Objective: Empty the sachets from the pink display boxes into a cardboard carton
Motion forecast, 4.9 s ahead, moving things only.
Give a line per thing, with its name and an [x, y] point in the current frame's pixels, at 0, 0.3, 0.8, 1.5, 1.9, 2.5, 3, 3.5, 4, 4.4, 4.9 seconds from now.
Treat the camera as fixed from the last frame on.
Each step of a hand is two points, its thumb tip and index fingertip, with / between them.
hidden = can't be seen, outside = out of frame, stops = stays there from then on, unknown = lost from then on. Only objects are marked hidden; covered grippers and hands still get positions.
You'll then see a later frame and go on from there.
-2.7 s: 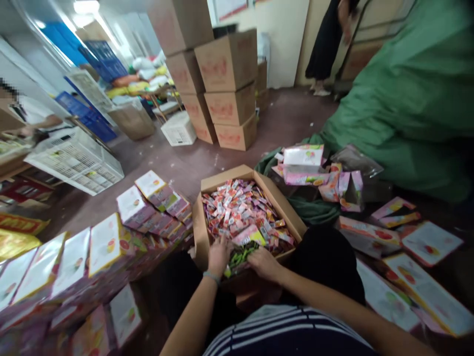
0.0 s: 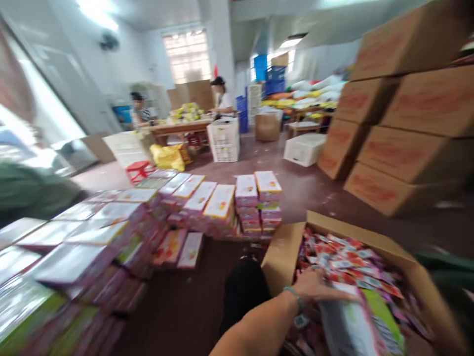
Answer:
green and pink display box: [363, 321] [365, 319] [390, 331] [469, 282] outside hidden hidden hidden hidden hidden hidden
pile of loose sachets: [355, 272] [355, 272] [355, 272] [355, 272] [355, 272] [336, 286] [334, 296] [343, 311] [377, 315] [375, 322] [374, 320]
left hand: [360, 307]/[330, 279] [368, 311]/[336, 277] [325, 263]/[322, 270] [321, 233]/[332, 244] [332, 248]/[323, 255] [313, 266]/[308, 257] [304, 269]/[293, 250] [301, 270]/[293, 255] [311, 298]/[298, 267] [247, 205]/[224, 193] [235, 214]/[217, 203]

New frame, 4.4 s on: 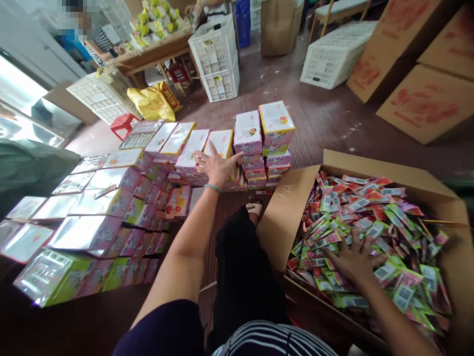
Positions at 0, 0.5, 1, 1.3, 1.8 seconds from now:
pink and yellow grapefruit display box: [220, 146] [215, 150] [227, 165] [341, 220] [376, 260]
pile of loose sachets: [367, 247] [368, 247] [365, 248] [410, 271] [410, 271]
left hand: [241, 157]/[210, 145] [228, 168]/[205, 158] [211, 184]/[215, 186] [300, 243]/[315, 234] [380, 259]/[374, 229]
right hand: [325, 246]/[339, 240] [322, 243]/[334, 232] [323, 238]/[332, 230] [409, 246]/[364, 225] [422, 258]/[393, 242]

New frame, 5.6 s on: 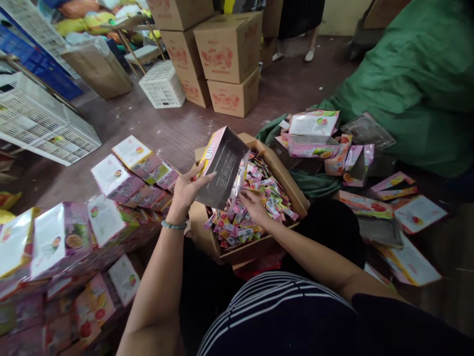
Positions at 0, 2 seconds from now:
pile of loose sachets: [250, 203] [232, 198]
right hand: [238, 195]/[234, 194] [215, 175]/[211, 178]

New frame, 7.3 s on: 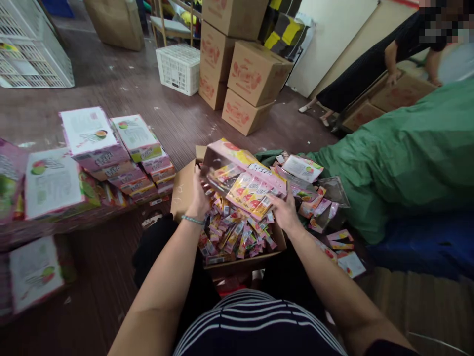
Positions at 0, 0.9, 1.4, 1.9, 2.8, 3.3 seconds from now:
pink and yellow grapefruit display box: [244, 176] [249, 175] [251, 176] [323, 187] [302, 196] [302, 196]
pile of loose sachets: [237, 229] [237, 229] [237, 229] [237, 229] [234, 199] [239, 208]
right hand: [262, 196]/[271, 178] [296, 161]/[274, 161] [276, 190]/[281, 173] [302, 193]/[300, 184] [240, 241]/[239, 230] [235, 245]/[241, 229]

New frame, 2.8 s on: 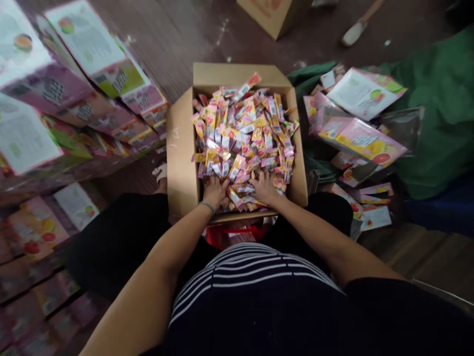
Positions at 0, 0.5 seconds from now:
pile of loose sachets: [243, 146] [246, 164]
left hand: [225, 189]/[228, 181] [205, 207]/[208, 188]
right hand: [249, 193]/[249, 181] [242, 202]/[250, 184]

